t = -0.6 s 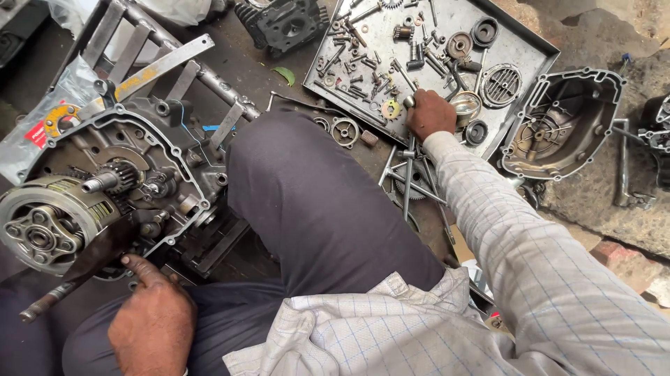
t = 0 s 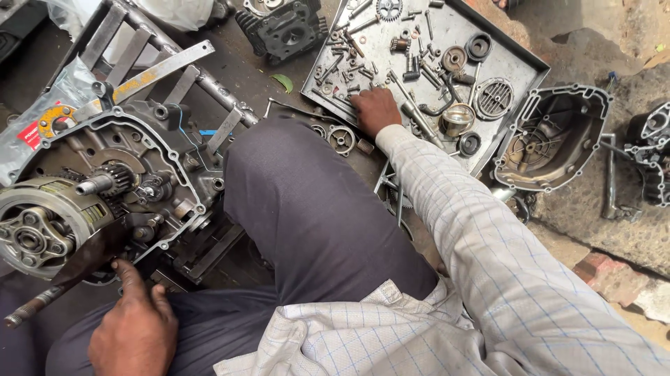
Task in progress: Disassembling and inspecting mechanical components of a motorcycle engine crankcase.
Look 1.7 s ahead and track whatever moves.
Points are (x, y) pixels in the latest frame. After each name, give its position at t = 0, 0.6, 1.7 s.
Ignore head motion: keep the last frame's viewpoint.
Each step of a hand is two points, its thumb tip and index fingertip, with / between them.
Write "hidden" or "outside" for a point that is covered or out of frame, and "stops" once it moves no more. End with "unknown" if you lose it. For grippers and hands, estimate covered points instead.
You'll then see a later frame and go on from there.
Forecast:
small metal bolt: hidden (351, 168) (147, 348)
left hand: (159, 289)/(113, 260) (155, 325)/(155, 299) (166, 337)/(184, 342)
right hand: (365, 109)/(359, 107) (353, 172)/(384, 122) (162, 374)/(149, 362)

